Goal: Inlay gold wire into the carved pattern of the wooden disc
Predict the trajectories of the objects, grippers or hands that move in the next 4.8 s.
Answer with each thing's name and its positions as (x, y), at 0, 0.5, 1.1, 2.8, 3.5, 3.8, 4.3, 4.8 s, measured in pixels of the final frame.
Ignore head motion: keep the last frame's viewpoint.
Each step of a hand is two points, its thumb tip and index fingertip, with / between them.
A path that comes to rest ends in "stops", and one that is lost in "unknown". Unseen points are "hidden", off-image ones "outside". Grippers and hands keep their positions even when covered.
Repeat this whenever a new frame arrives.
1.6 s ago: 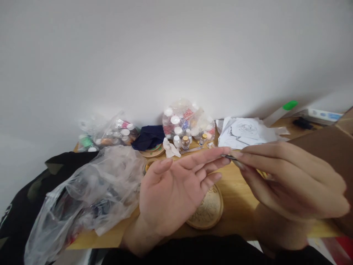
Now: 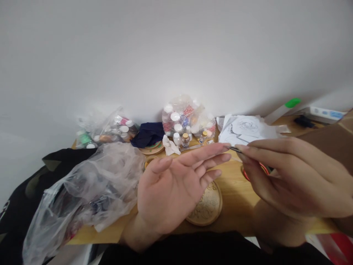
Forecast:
black tweezers: (247, 155) (249, 156) (245, 158) hidden (256, 157) (256, 161) (246, 159) (244, 159)

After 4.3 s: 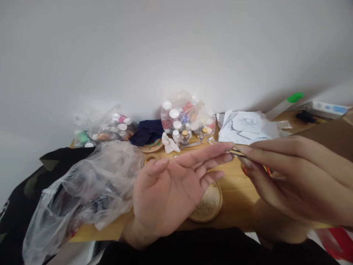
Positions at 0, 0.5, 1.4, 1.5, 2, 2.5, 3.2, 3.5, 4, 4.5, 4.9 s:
black tweezers: (248, 158) (246, 157) (247, 158) (247, 157) (246, 156) (255, 154) (246, 157) (245, 157) (257, 153) (247, 157) (246, 157)
right hand: (243, 152)/(239, 157) (243, 150)/(237, 157) (242, 152)/(237, 158) (241, 151)/(236, 157) (243, 149)/(239, 158) (247, 145)/(241, 157) (244, 151)/(237, 159) (243, 150)/(237, 160) (247, 147)/(238, 154) (240, 151)/(237, 159) (240, 150)/(237, 158)

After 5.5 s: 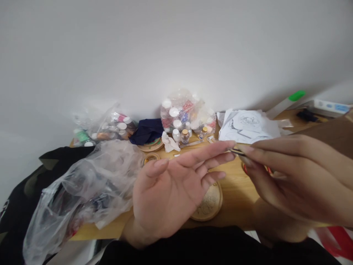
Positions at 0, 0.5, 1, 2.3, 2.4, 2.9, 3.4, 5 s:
black tweezers: (248, 157) (247, 157) (259, 153) (251, 156) (257, 156) (251, 156) (250, 157) hidden
left hand: (170, 157)/(228, 144) (170, 157)/(226, 144) (170, 159)/(225, 146) (168, 152)/(228, 144) (167, 154)/(228, 144) (167, 153)/(229, 143) (169, 153)/(228, 145) (204, 156)/(206, 157)

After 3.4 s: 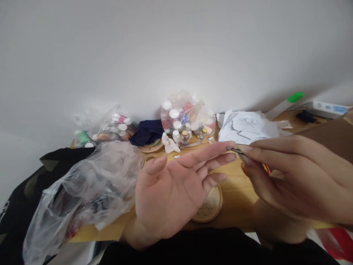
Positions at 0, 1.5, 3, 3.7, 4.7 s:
black tweezers: (248, 157) hidden (228, 168) (227, 168) (231, 169)
left hand: (169, 153)/(225, 146) (202, 156)/(204, 157) (199, 153)/(198, 156) (198, 154)/(199, 157) (199, 155)/(196, 156)

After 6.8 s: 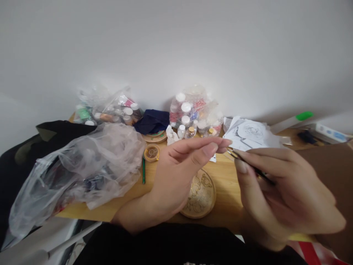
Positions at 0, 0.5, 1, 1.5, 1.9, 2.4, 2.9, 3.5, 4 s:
black tweezers: (252, 167) (257, 167) (265, 179) (281, 197) (311, 198) (279, 227) (272, 221) (275, 221) (278, 223)
left hand: (221, 143)/(222, 140) (227, 149)/(210, 138) (230, 156)/(212, 151) (271, 189)/(247, 170) (245, 167)/(233, 162) (261, 173)/(234, 166) (259, 173)/(243, 175) (259, 174)/(244, 175) (277, 181)/(243, 173)
right hand: (236, 158)/(224, 164) (239, 158)/(229, 161) (257, 174)/(247, 170) (264, 187)/(264, 190) (277, 197)/(281, 191) (278, 202)/(270, 200) (269, 194)/(265, 197) (267, 190)/(263, 194) (272, 197)/(270, 199)

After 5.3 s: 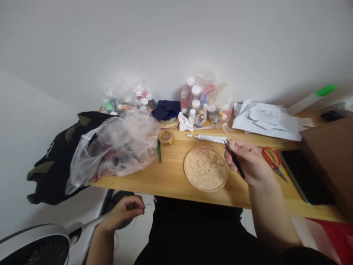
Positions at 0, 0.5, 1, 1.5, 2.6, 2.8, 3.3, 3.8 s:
black tweezers: (234, 159) (246, 175) (244, 159) (241, 156) (239, 154) stops
right hand: (229, 146)/(231, 156) (241, 161)/(241, 165) (238, 156)/(238, 156) (237, 154)/(239, 150) (233, 154)/(234, 148) stops

